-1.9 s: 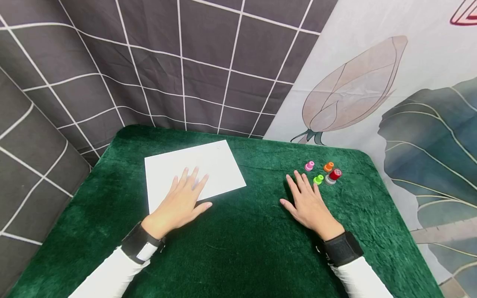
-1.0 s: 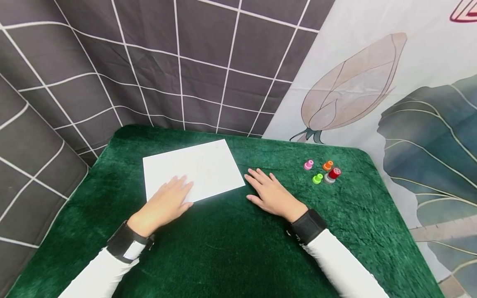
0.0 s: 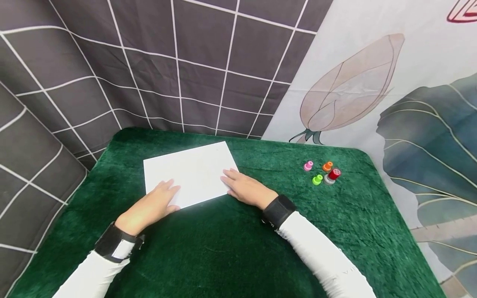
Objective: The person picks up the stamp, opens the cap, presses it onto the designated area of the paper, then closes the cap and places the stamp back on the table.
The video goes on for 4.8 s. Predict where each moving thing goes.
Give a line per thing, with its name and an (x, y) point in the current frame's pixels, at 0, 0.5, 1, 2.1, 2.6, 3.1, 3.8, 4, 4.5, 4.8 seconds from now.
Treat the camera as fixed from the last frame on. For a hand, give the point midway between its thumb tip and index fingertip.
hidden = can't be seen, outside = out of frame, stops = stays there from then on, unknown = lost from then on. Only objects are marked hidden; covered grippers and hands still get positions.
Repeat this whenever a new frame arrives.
white sheet of paper: (194, 175) (202, 175) (213, 175) (247, 176) (255, 176) stops
left hand: (180, 198) (187, 196) (196, 194) (230, 192) (239, 193) (241, 192) (241, 193) (239, 192) (235, 188) (235, 184)
right hand: (227, 184) (234, 187) (244, 190) (277, 196) (286, 197) (288, 197) (310, 163) (310, 165) (311, 165) (307, 162)

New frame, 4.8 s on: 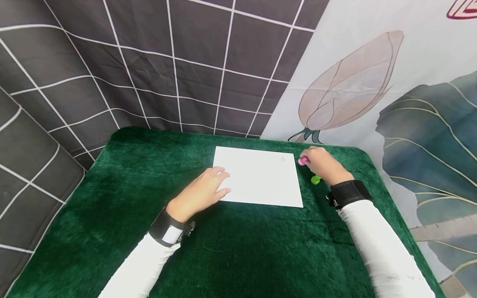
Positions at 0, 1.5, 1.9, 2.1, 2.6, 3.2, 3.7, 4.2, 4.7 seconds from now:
pink stamp: (303, 161) (257, 171) (255, 171) (254, 170) (250, 164) (230, 158) (227, 159) (224, 159) (223, 160)
pink stamp cap: (301, 162) (250, 170) (247, 170) (243, 168) (219, 152) (208, 148) (202, 147) stops
left hand: (232, 183) (253, 169) (252, 170) (247, 167) (222, 151) (211, 147) (205, 146) stops
right hand: (306, 161) (259, 172) (257, 173) (257, 170) (251, 166) (231, 159) (228, 157) stops

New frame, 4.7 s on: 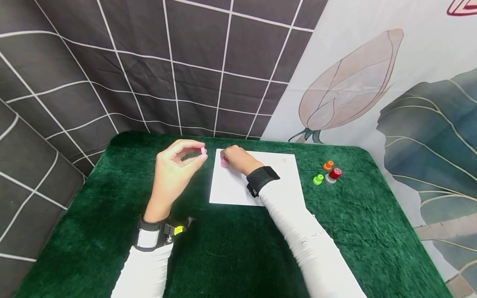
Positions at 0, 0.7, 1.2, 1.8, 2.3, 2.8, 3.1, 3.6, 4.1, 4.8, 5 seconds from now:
pink stamp: (224, 162) (223, 162) (224, 163) (240, 149) (256, 162) (252, 169) (251, 171) (251, 171) (247, 174) (233, 171) (225, 167)
pink stamp cap: (203, 151) (205, 151) (202, 150) (205, 152) (225, 160) (240, 167) (243, 169) (244, 171) (241, 176) (229, 172) (221, 167)
left hand: (206, 150) (208, 151) (205, 150) (209, 151) (229, 160) (244, 170) (247, 172) (248, 172) (250, 174) (240, 170) (232, 165)
right hand: (227, 160) (226, 162) (225, 162) (238, 151) (256, 164) (255, 172) (254, 173) (252, 174) (249, 175) (251, 171) (252, 170)

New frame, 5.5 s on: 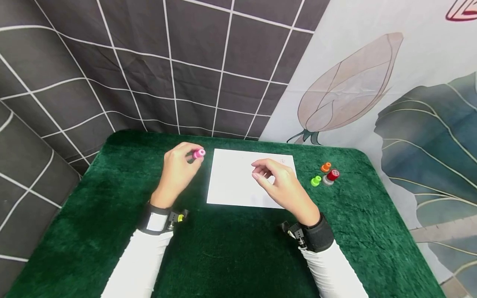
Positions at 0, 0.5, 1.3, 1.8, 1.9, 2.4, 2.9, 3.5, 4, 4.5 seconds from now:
pink stamp: (200, 153) (175, 147) (163, 150) stops
pink stamp cap: (196, 155) (173, 149) (165, 153) (165, 155) stops
green stamp: (316, 180) (316, 180) (316, 180) (316, 180) (316, 180) (316, 180) (317, 180) (312, 175) (296, 164) (283, 160)
green stamp cap: (315, 184) (315, 184) (315, 184) (315, 184) (315, 184) (315, 184) (315, 183) (309, 178) (289, 163) (273, 159)
left hand: (204, 152) (180, 146) (164, 152) (165, 151) (165, 151) (164, 143) (183, 153) (204, 160) (229, 158) (251, 158)
right hand: (256, 171) (278, 171) (304, 167) (315, 167) (316, 169) (319, 174) (317, 180) (312, 176) (295, 165) (280, 162)

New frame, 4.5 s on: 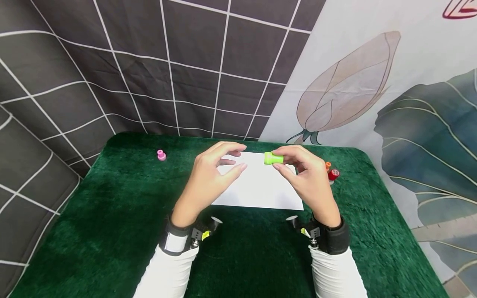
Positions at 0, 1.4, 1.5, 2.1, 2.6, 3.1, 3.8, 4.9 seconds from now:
green stamp: (275, 159) (258, 166) (259, 167) (267, 164) (261, 161) (250, 158) (242, 161) (240, 164)
green stamp cap: (268, 158) (250, 164) (250, 165) (238, 158) (220, 152) (211, 152) stops
left hand: (249, 158) (254, 165) (254, 165) (242, 159) (223, 152) (215, 152) stops
right hand: (278, 161) (262, 167) (262, 167) (268, 164) (264, 162) (251, 160) (245, 161) (242, 165)

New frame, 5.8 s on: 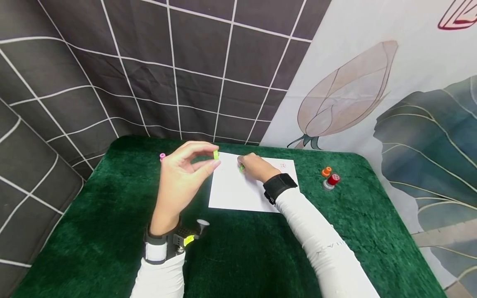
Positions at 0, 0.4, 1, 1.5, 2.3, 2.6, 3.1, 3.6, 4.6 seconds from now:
green stamp: (242, 167) (244, 165) (257, 157) (260, 166) (259, 169) (259, 170) (258, 171) (236, 164) (199, 153)
green stamp cap: (216, 155) (217, 155) (226, 156) (243, 164) (251, 168) (251, 169) (252, 172) (231, 166) (200, 156)
left hand: (220, 156) (221, 156) (230, 157) (248, 165) (255, 169) (256, 170) (261, 169) (241, 164) (203, 152)
right hand: (244, 168) (245, 165) (258, 158) (263, 168) (261, 170) (260, 172) (259, 172) (265, 168) (297, 174)

